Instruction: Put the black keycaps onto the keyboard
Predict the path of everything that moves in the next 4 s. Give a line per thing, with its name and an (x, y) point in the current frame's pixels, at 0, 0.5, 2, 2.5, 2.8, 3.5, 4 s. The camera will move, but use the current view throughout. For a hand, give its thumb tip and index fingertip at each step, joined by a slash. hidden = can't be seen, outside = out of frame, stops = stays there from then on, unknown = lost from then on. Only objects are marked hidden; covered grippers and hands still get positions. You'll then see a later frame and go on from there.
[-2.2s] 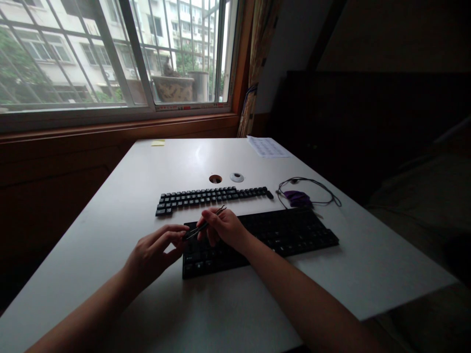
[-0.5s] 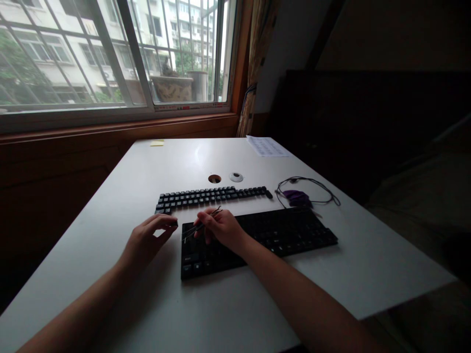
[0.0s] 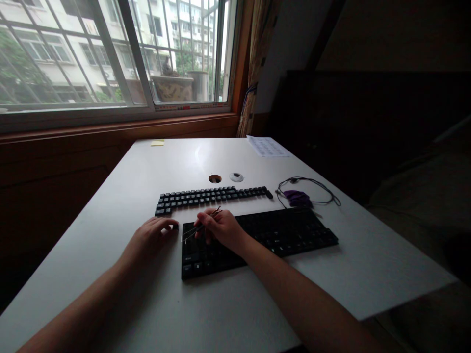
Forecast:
black keycap: (175, 227) (176, 228) (174, 212) stops

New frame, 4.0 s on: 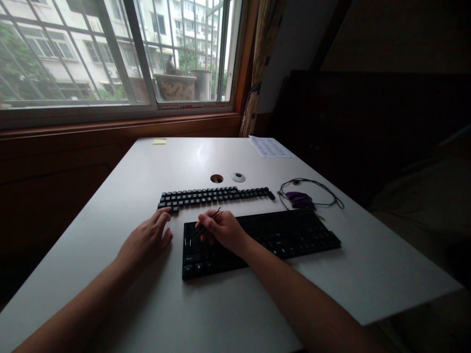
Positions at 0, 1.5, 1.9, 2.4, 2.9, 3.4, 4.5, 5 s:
wire keycap puller: (206, 224) (206, 224) (210, 222) (218, 229) (215, 231) (213, 234) (219, 223) (221, 220)
left hand: (168, 229)/(172, 222) (171, 231)/(175, 224) (174, 231)/(177, 228) (184, 249)/(188, 249) (185, 257)/(188, 257) (185, 259)/(188, 256) (186, 259)/(189, 258) (186, 256)/(190, 254)
right hand: (200, 217)/(197, 228) (200, 217)/(197, 228) (205, 212)/(203, 227) (208, 215)/(224, 230) (205, 221)/(220, 232) (204, 226)/(219, 236) (209, 213)/(216, 230) (213, 207)/(218, 226)

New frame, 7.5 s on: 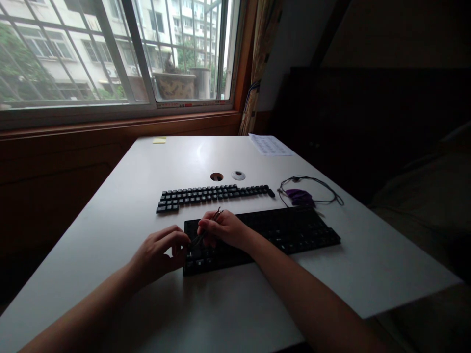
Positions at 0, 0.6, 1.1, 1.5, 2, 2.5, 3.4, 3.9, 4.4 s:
black keycap: (189, 247) (182, 231) (177, 221) (176, 222) (179, 227) (179, 225) (179, 223) (182, 212) (182, 210)
left hand: (183, 246)/(190, 245) (176, 232)/(179, 232) (172, 225)/(174, 221) (172, 225)/(174, 222) (174, 226)/(175, 225) (177, 228)/(180, 223) (173, 231)/(177, 228) (177, 230)/(177, 225) (178, 229)/(179, 222)

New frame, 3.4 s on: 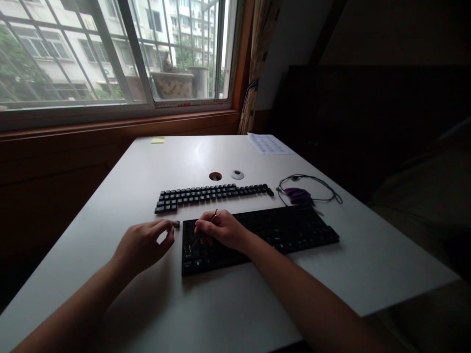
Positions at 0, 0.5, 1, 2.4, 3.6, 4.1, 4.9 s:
wire keycap puller: (205, 227) (205, 227) (204, 226) (205, 226) (205, 226) (218, 218) (220, 215)
black keycap: (177, 224) (180, 212) (180, 210) stops
left hand: (172, 231)/(175, 228) (175, 230)/(176, 225) (177, 229)/(177, 222) (177, 228)/(178, 221) (176, 226)/(175, 220) (176, 238)/(177, 240) (180, 251)/(183, 254)
right hand: (198, 225)/(197, 233) (198, 224)/(197, 233) (198, 224)/(197, 233) (198, 225)/(197, 233) (198, 224)/(197, 233) (214, 203)/(213, 221) (217, 199)/(218, 219)

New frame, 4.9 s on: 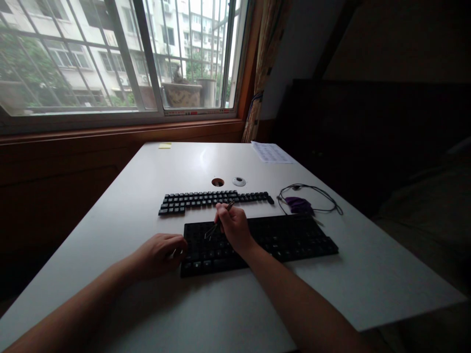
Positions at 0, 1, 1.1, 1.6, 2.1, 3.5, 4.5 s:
wire keycap puller: (220, 220) (215, 229) (215, 230) (212, 237) (216, 232) (213, 236) (221, 226)
right hand: (218, 204)/(218, 224) (206, 220)/(222, 231) (206, 221)/(222, 231) (203, 231)/(222, 239) (204, 223)/(225, 233) (199, 240)/(223, 239) (207, 222)/(224, 229)

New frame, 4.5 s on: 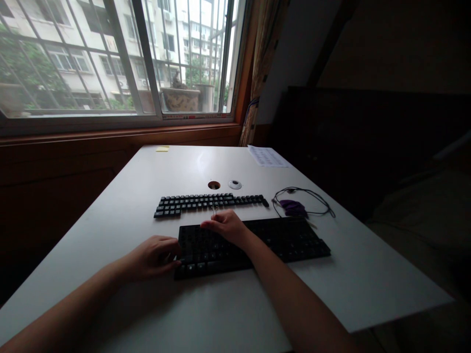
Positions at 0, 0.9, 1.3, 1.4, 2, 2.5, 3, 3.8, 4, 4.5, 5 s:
wire keycap puller: (216, 228) (217, 227) (218, 225) (218, 225) (207, 238) (217, 227) (215, 222) (200, 229) (199, 229) (195, 229) (191, 226)
black keycap: hidden hidden hidden hidden hidden hidden (207, 242) (183, 237) (181, 235) (177, 230) (169, 220)
left hand: (179, 263)/(176, 261) (179, 263)/(176, 262) (179, 263)/(176, 261) (179, 263)/(177, 261) (180, 263)/(175, 262) (180, 262)/(176, 261) (179, 249)/(180, 246) (178, 237)/(184, 230) (177, 237)/(181, 227) (175, 230)/(175, 222) (169, 221)/(167, 219)
right hand: (202, 225)/(219, 231) (205, 216)/(219, 226) (208, 212)/(222, 223) (209, 211)/(222, 223) (195, 241)/(215, 241) (205, 219)/(221, 228) (207, 213)/(216, 226) (193, 236)/(192, 231) (193, 237)/(191, 232) (195, 236)/(190, 232) (196, 235)/(187, 226)

